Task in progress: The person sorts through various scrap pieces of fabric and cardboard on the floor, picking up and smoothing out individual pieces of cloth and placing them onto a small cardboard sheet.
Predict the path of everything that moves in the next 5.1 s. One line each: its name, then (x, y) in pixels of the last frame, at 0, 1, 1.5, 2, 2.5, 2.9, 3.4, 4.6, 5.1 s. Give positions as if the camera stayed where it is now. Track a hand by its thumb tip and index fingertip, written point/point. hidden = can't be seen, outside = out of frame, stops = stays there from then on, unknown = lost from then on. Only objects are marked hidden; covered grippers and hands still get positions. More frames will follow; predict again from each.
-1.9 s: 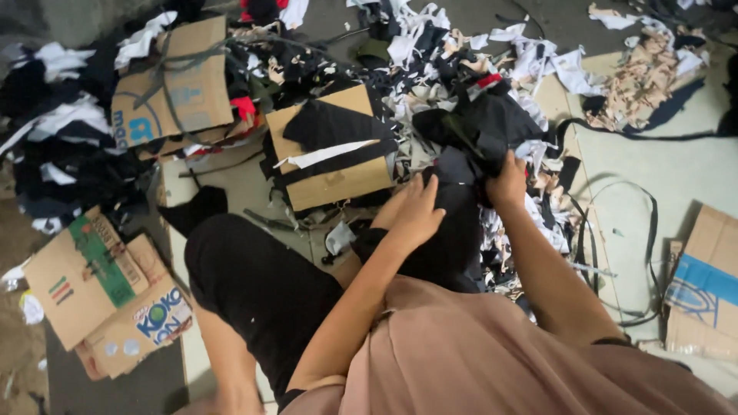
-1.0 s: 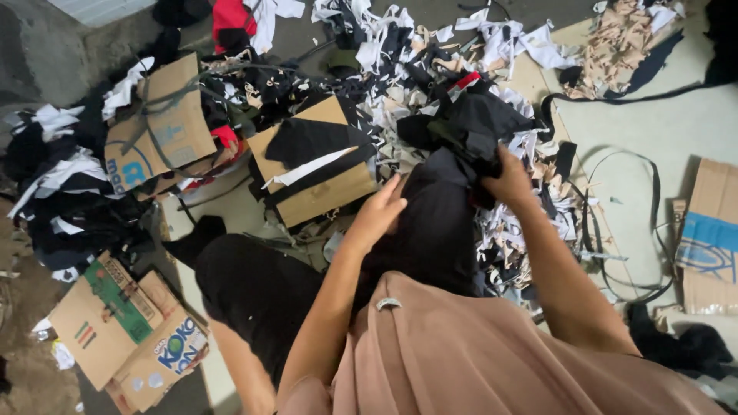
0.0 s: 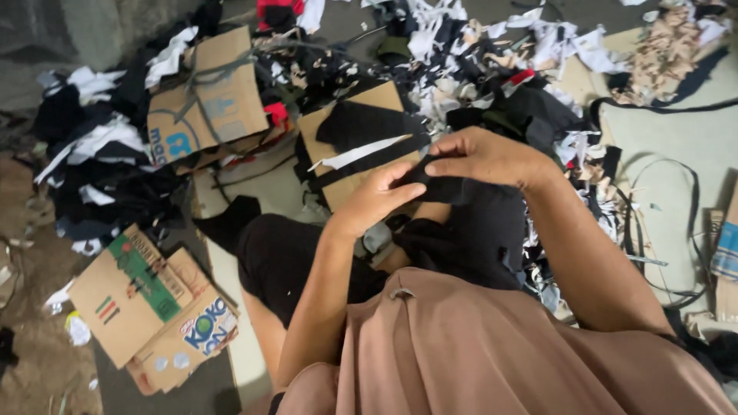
long black fabric strip: (438, 184) (372, 181) (374, 174) (374, 174) (374, 174) (374, 174) (374, 174) (374, 174) hidden
wide black fabric scrap: hidden hidden hidden (477, 173) (446, 204) (419, 201) (407, 209) (333, 133) (359, 156)
left hand: (426, 186)/(425, 161) (323, 200)/(316, 177) (336, 209)/(321, 188) (458, 184)/(458, 158) (440, 201)/(435, 199) (410, 211)/(407, 181) (379, 230)/(380, 194) (302, 167)/(302, 166) (320, 184)/(291, 165)
right hand: (429, 168)/(420, 168) (401, 165)/(397, 157) (366, 189)/(357, 182) (477, 182)/(487, 159) (439, 226)/(437, 219) (457, 174)/(446, 163) (442, 186)/(444, 175) (360, 127)/(359, 127) (349, 184)/(337, 159)

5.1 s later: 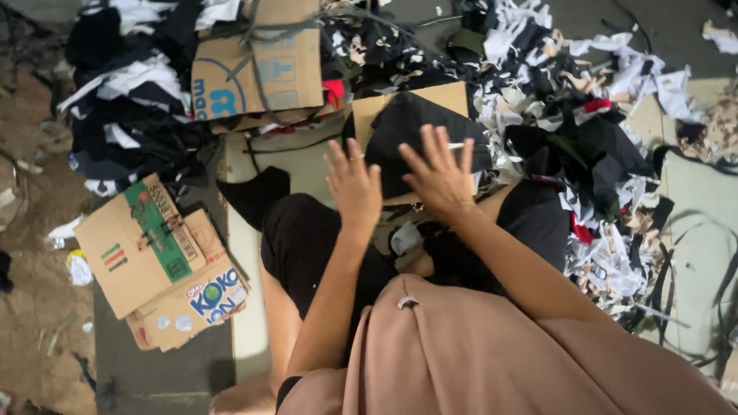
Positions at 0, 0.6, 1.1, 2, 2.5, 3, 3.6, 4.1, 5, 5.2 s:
angular black fabric scrap: (604, 150) (604, 150) (604, 150) (506, 216) (444, 138) (428, 133) (425, 120) stops
long olive green fabric scrap: hidden hidden hidden (574, 162) (574, 162) (574, 162) (574, 162) (574, 162) (538, 174) (504, 191)
left hand: (375, 167)/(350, 140) (421, 187)/(404, 162) (574, 209)/(564, 170) (519, 229)/(524, 216) (443, 154)/(437, 119) (410, 141)/(392, 111) (428, 161)/(415, 128) (434, 169)/(421, 134) (551, 191)/(535, 181) (513, 191)/(521, 185)
right hand: (405, 174)/(401, 145) (412, 182)/(406, 155) (592, 196)/(624, 176) (538, 170)/(516, 180) (479, 128)/(480, 116) (461, 135)/(471, 109) (426, 135)/(434, 103) (427, 143)/(438, 111) (524, 218)/(526, 207) (566, 198)/(543, 201)

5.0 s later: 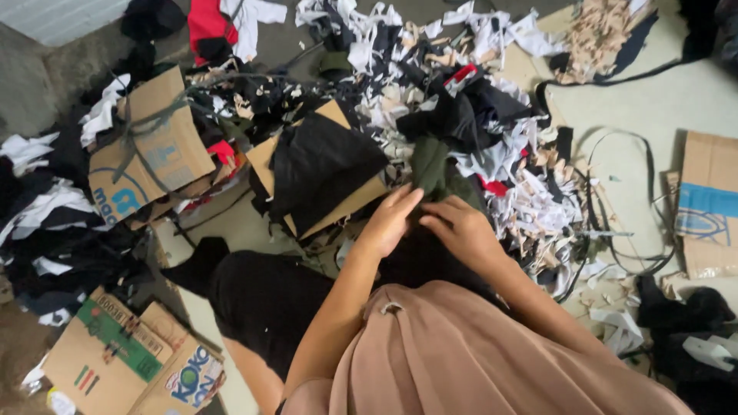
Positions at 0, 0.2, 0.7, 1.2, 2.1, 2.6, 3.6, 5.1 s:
narrow olive green fabric strip: hidden hidden hidden (354, 224) (300, 181) (272, 139) (270, 212) (270, 212)
long olive green fabric scrap: (429, 171) (405, 198) (372, 194) (345, 202) (263, 230) (271, 242) (313, 232) (275, 175)
left hand: (424, 191)/(419, 182) (395, 203)/(405, 192) (352, 204)/(373, 197) (318, 214)/(361, 209) (244, 235)/(248, 220) (244, 247)/(256, 230) (302, 224)/(301, 213) (247, 190)/(251, 174)
right hand: (421, 219)/(421, 208) (451, 186)/(439, 194) (376, 240)/(366, 224) (365, 224)/(366, 203) (354, 144)/(361, 139) (327, 113)/(319, 99) (330, 180)/(334, 154) (291, 169)/(286, 159)

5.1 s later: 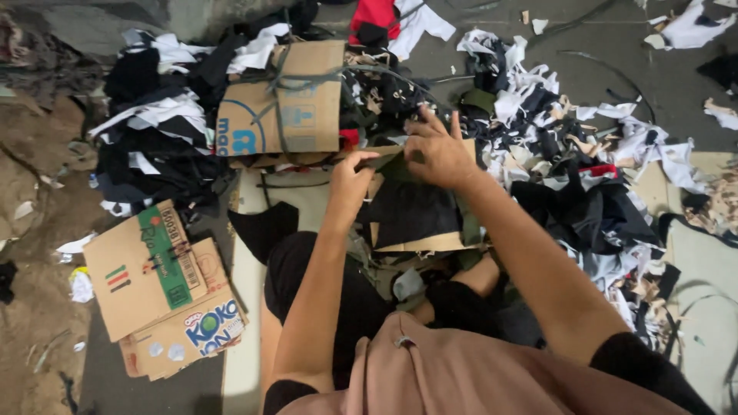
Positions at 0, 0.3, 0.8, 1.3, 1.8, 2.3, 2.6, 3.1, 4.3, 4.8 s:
long olive green fabric scrap: (394, 167) (394, 166) (390, 155) (365, 162) (385, 144) (405, 163) (411, 153) stops
wide olive green fabric scrap: (536, 260) (536, 260) (536, 260) (536, 260) (536, 260) (536, 260) (536, 260) (536, 260) (534, 273) (503, 278)
left hand: (372, 172)/(380, 157) (369, 171)/(386, 149) (382, 194)/(358, 158) (359, 212)/(351, 193) (349, 204)/(334, 185) (392, 200)/(374, 170) (393, 202)/(380, 176) (398, 219)/(386, 189) (504, 265)/(495, 235) (487, 279)/(471, 242)
right hand: (409, 167)/(409, 156) (399, 196)/(397, 145) (397, 124)/(396, 119) (344, 168)/(372, 146) (421, 129)/(426, 130) (457, 151)/(477, 140) (399, 188)/(400, 162) (404, 202)/(407, 174) (537, 248)/(530, 254) (502, 263)/(499, 246)

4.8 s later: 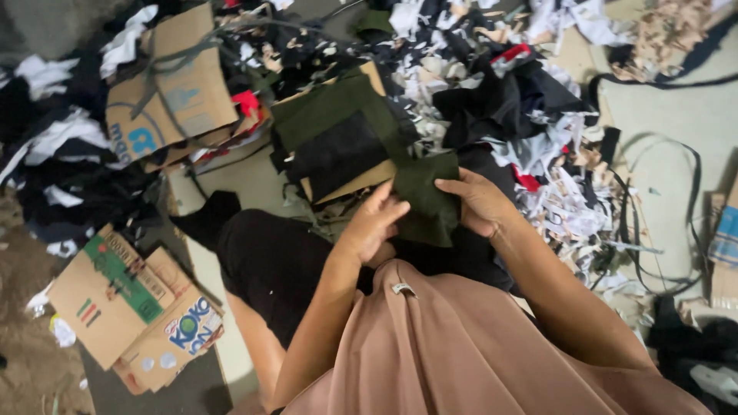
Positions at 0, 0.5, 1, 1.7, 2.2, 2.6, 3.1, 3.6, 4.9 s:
wide olive green fabric scrap: (427, 198) (376, 97) (401, 168) (341, 145) (319, 147) (319, 155) (340, 157) stops
left hand: (416, 205)/(399, 174) (348, 144)/(341, 125) (381, 193)/(370, 179) (315, 189)/(296, 167) (302, 188)/(288, 178) (283, 189)/(261, 177) (327, 181)/(301, 157) (349, 196)/(327, 174) (446, 167)/(445, 153)
right hand: (428, 185)/(427, 169) (389, 93)/(391, 77) (402, 160)/(412, 145) (373, 146)/(372, 124) (303, 137)/(291, 108) (344, 148)/(335, 124) (351, 152)/(342, 132) (336, 187)/(321, 163) (437, 193)/(440, 183)

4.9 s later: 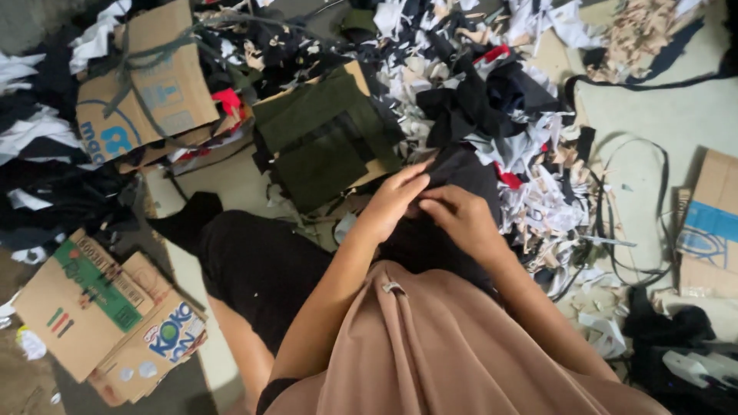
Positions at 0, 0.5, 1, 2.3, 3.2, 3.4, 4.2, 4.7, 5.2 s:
small black fabric scrap: (436, 184) (388, 182) (367, 189) (341, 103) (355, 120) stops
crumpled black fabric scrap: (459, 106) (459, 106) (459, 106) (459, 106) (459, 106) (459, 106) (459, 106) (459, 106) (491, 147)
left hand: (427, 176)/(427, 163) (373, 206)/(367, 180) (368, 207)/(364, 191) (309, 170)/(303, 156) (344, 171)/(326, 136) (344, 168)/(326, 138) (366, 167)/(342, 137) (491, 165)/(489, 125) (473, 175)/(459, 144)
right hand: (419, 202)/(422, 192) (394, 163)/(406, 163) (362, 197)/(355, 171) (367, 125)/(377, 107) (329, 152)/(325, 121) (347, 144)/(348, 118) (364, 148)/(364, 116) (519, 130)/(532, 100) (534, 143)/(552, 139)

